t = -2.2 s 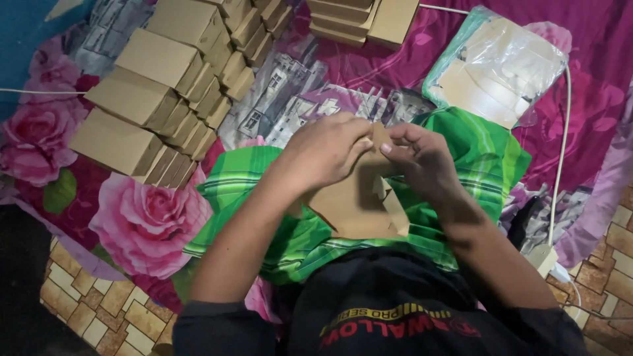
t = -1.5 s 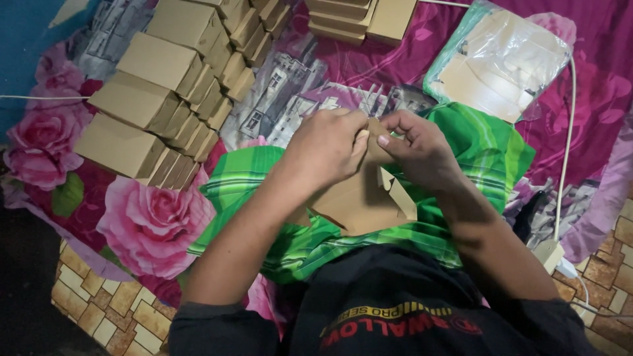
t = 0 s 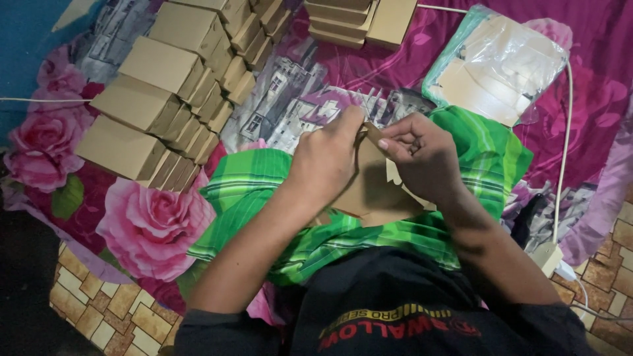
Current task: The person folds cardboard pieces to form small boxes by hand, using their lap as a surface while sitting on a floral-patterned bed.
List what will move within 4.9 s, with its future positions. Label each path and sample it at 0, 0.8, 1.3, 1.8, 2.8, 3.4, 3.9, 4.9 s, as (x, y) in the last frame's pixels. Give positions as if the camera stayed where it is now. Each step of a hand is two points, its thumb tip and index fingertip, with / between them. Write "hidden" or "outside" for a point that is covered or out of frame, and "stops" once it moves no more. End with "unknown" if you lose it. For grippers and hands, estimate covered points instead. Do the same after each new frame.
brown cardboard box with lid: (370, 178) (368, 177) (361, 154) (352, 171) (353, 180) (349, 176) (349, 178) (356, 187)
left hand: (350, 138)/(362, 124) (367, 143)/(371, 136) (323, 159)/(295, 122) (323, 151)/(332, 136) (321, 145)/(323, 133) (322, 145)/(330, 137) (335, 137)/(332, 133) (335, 154)/(338, 149)
right hand: (381, 142)/(386, 132) (379, 138)/(379, 133) (424, 107)/(428, 114) (365, 150)/(361, 113) (365, 139)/(354, 139) (364, 136)/(349, 135) (358, 131)/(372, 128) (342, 150)/(335, 145)

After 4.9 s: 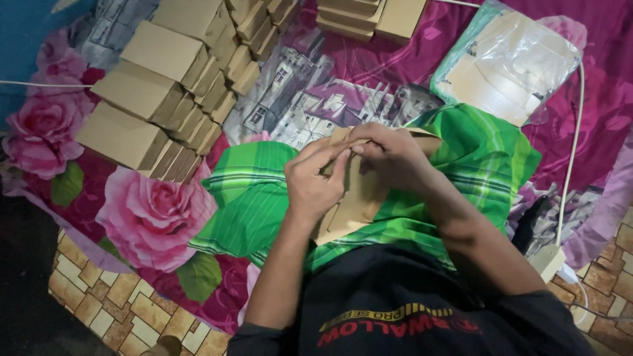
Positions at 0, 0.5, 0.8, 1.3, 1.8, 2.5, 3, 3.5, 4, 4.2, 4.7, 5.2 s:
brown cardboard box with lid: (366, 185) (372, 176) (375, 178) (371, 178) (373, 178) (375, 151) (378, 141) (374, 139) (354, 163) (360, 161) (363, 180) (325, 154)
left hand: (346, 150)/(350, 145) (330, 144)/(334, 139) (329, 142)/(335, 141) (331, 144)/(337, 143) (335, 143)/(342, 143) (344, 150)/(347, 147) (348, 149)/(353, 156) (355, 151)/(360, 161) (363, 142)/(360, 140) (353, 144)/(347, 119) (329, 138)/(331, 136) (325, 117)/(326, 100)
right hand: (353, 146)/(346, 141) (352, 138)/(345, 135) (354, 138)/(348, 134) (355, 140)/(351, 139) (356, 141)/(354, 141) (366, 143)/(371, 124) (372, 137)/(377, 123) (390, 125)/(398, 140) (362, 133)/(363, 128) (398, 120)/(392, 116) (419, 118)/(415, 106) (397, 130)/(394, 124)

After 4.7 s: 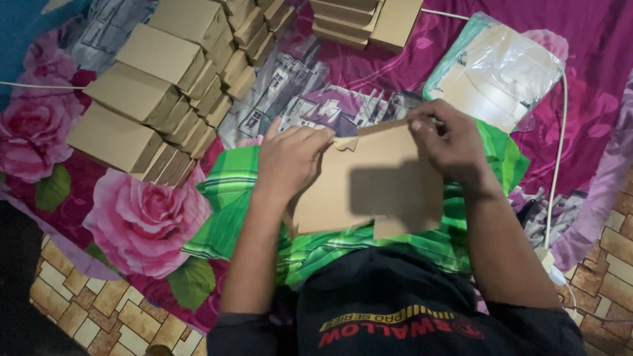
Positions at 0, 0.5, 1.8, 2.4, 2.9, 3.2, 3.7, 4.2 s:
brown cardboard box with lid: (361, 183) (323, 158) (305, 187) (301, 192) (300, 183) (307, 190) (304, 190) (312, 194)
left hand: (327, 142)/(329, 140) (324, 121)/(325, 104) (346, 170)/(350, 161) (334, 176)/(335, 166) (340, 177)/(339, 177) (339, 188)/(339, 181) (340, 182)/(343, 182) (341, 186)/(343, 185)
right hand: (415, 123)/(412, 111) (392, 134)/(390, 129) (358, 175)/(352, 173) (355, 185)/(350, 182) (345, 184)/(344, 177) (343, 185)/(343, 182) (345, 182)/(348, 183) (349, 186)/(352, 187)

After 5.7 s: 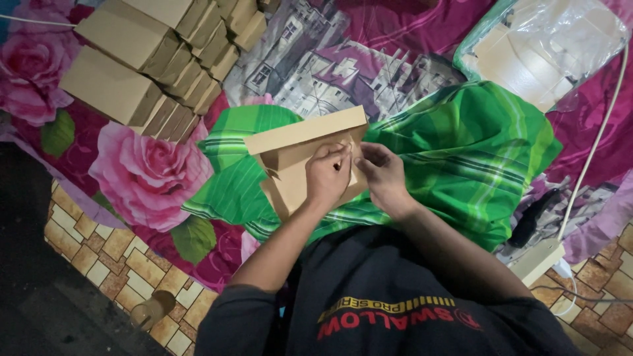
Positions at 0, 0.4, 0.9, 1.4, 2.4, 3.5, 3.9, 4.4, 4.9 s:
brown cardboard box with lid: (305, 158) (297, 152) (319, 109) (316, 107) (322, 85) (325, 95) (324, 86) stops
left hand: (350, 152)/(352, 147) (351, 143)/(356, 156) (350, 131)/(349, 123) (350, 132)/(350, 140) (341, 129)/(340, 123) (340, 128)/(334, 116) (350, 142)/(348, 129) (358, 142)/(347, 119) (358, 137)/(333, 108)
right hand: (349, 159)/(356, 144) (362, 156)/(362, 129) (368, 143)/(386, 111) (365, 135)/(380, 105) (340, 169)/(377, 115) (363, 159)/(390, 128) (367, 158)/(390, 133) (363, 162)/(391, 142) (364, 160)/(392, 138)

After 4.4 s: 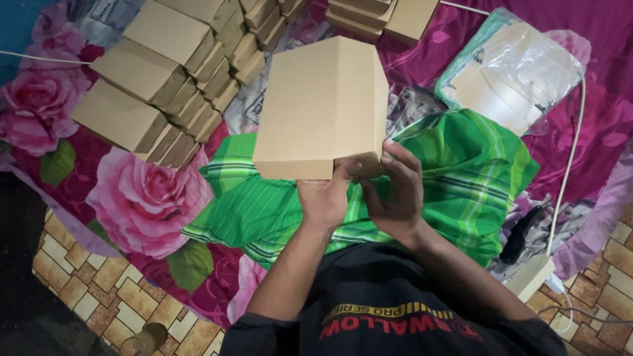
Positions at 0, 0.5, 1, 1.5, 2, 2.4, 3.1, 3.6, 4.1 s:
brown cardboard box with lid: (324, 111) (325, 112) (337, 129) (337, 131) (345, 134) (332, 128) (350, 128) (371, 122) (361, 154)
left hand: (357, 161)/(346, 141) (357, 157)/(333, 132) (362, 143)/(363, 141) (356, 142)/(355, 129) (343, 129)/(343, 126) (338, 125)/(335, 108) (366, 170)/(379, 136) (341, 143)/(306, 107) (339, 146)/(338, 118)
right hand: (363, 179)/(387, 160) (363, 177)/(388, 156) (366, 147)/(377, 116) (372, 138)/(377, 118) (357, 166)/(388, 108) (357, 162)/(369, 123) (371, 157)/(414, 108) (378, 161)/(392, 138) (372, 166)/(379, 149)

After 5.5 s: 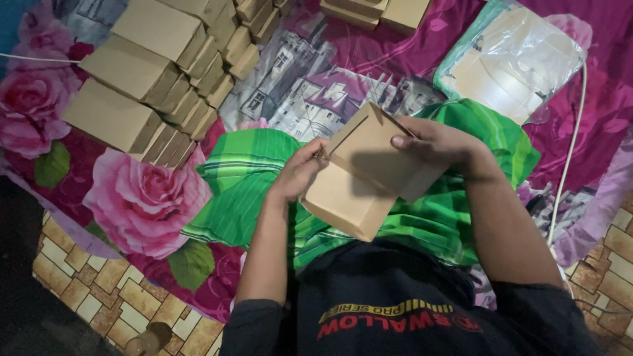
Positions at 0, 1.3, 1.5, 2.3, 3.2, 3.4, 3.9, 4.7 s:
brown cardboard box with lid: (371, 173) (365, 183) (364, 189) (366, 189) (377, 175) (379, 171) (377, 161) (376, 156)
left hand: (327, 164)/(338, 155) (337, 164)/(341, 150) (339, 165)/(341, 152) (316, 163)/(321, 159) (321, 152)/(330, 150) (323, 151)/(331, 146) (329, 150)/(336, 145) (333, 159)/(338, 158)
right hand: (388, 144)/(390, 146) (363, 155)/(355, 121) (353, 163)/(346, 145) (341, 157)/(341, 160) (350, 147)/(352, 152) (350, 143)/(348, 148) (336, 137)/(352, 141) (347, 143)/(347, 146)

